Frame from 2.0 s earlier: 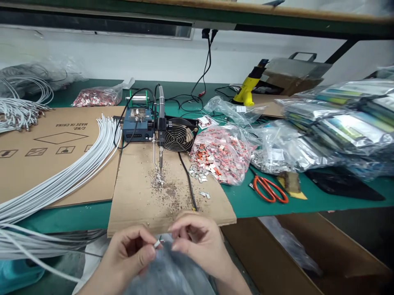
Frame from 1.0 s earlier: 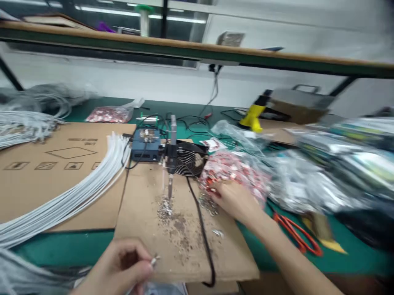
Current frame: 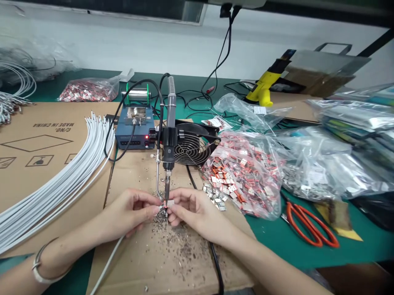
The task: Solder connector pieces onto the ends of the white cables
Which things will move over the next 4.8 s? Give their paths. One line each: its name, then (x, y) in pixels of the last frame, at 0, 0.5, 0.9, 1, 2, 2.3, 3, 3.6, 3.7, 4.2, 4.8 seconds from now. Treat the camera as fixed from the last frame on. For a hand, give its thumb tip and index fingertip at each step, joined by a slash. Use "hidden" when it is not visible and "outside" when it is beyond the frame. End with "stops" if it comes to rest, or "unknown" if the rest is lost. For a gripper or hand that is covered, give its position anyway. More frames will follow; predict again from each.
white cable: (110, 261) (112, 253) (112, 252) (112, 252) (111, 252) (112, 251) (103, 270) (98, 282) (98, 281) (104, 268) (104, 263)
orange and silver USB connector: (170, 203) (169, 203) (170, 202) (170, 202) (170, 203) (171, 203) (169, 208) (170, 212) (170, 212) (170, 203) (171, 202)
left hand: (161, 208)/(162, 212) (162, 206)/(160, 212) (163, 206)/(160, 210) (163, 207)/(160, 212) (165, 206)/(161, 213) (166, 206)/(162, 214) (158, 212)/(155, 216) (149, 219)/(167, 220) (147, 219)/(166, 222) (160, 208)/(158, 214) (161, 206)/(163, 212)
right hand: (165, 205)/(164, 201) (165, 206)/(168, 202) (165, 206)/(168, 202) (166, 206)/(168, 202) (167, 206)/(170, 203) (168, 205)/(170, 202) (165, 213)/(169, 211) (166, 220)/(170, 215) (167, 216)/(170, 215) (167, 207)/(170, 203) (171, 205)/(171, 200)

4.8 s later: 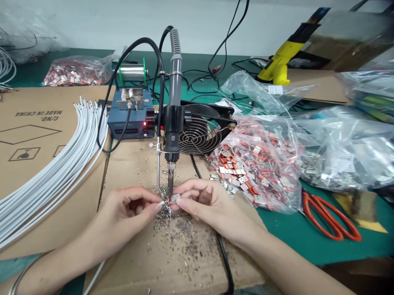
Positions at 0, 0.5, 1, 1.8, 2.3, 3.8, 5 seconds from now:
white cable: (96, 275) (92, 276) (90, 281) (90, 279) (90, 280) stops

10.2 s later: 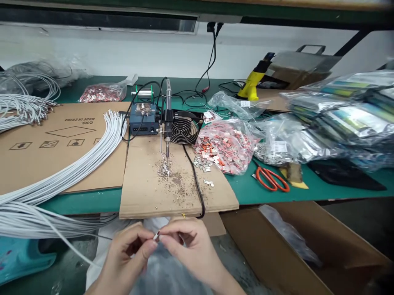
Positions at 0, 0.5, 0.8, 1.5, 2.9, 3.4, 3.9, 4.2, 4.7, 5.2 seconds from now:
white cable: (155, 238) (158, 238) (160, 234) (164, 245) (166, 226) (151, 209) (140, 195) (133, 193) (134, 192) (140, 186)
orange and silver USB connector: hidden hidden hidden hidden hidden hidden hidden hidden (200, 148) (171, 162)
left hand: (158, 239)/(157, 248) (154, 240)/(159, 241) (160, 237)/(161, 243) (167, 238)/(161, 261) (173, 227)/(166, 237) unknown
right hand: (160, 237)/(156, 236) (164, 238)/(156, 240) (161, 236)/(166, 238) (164, 246)/(168, 249) (167, 225)/(168, 227) (195, 180)/(191, 177) (207, 155)/(209, 155) (208, 155)/(207, 157) (200, 151)/(198, 151) (169, 161)/(170, 163)

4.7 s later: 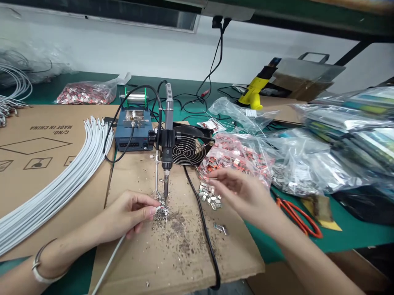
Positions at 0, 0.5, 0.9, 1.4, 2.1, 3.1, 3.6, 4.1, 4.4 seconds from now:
white cable: (111, 260) (120, 252) (120, 252) (119, 252) (123, 248) (122, 249) (111, 255) stops
orange and silver USB connector: (207, 179) (169, 201) stops
left hand: (159, 210)/(160, 212) (163, 208)/(158, 209) (164, 207)/(161, 211) (163, 209)/(162, 209) (165, 208)/(161, 212) (165, 210)/(160, 210) (163, 204)/(161, 214) stops
right hand: (208, 183)/(204, 181) (166, 202)/(167, 200) (165, 202)/(167, 200) (164, 206)/(167, 201) (167, 204)/(169, 201) stops

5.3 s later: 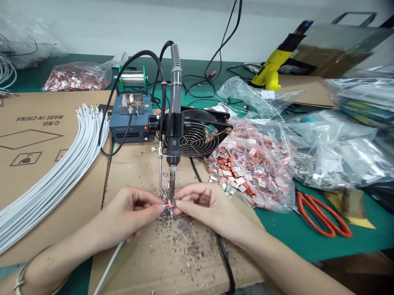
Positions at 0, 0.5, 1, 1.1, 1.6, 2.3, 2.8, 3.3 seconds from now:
white cable: (110, 266) (109, 268) (109, 268) (108, 270) (106, 273) (107, 274) (116, 271) (115, 272)
left hand: (168, 205)/(165, 213) (169, 207)/(163, 218) (168, 206)/(162, 216) (167, 206)/(162, 216) (168, 208)/(165, 215) (169, 209)/(168, 216) (166, 207)/(161, 224) (167, 209)/(165, 222)

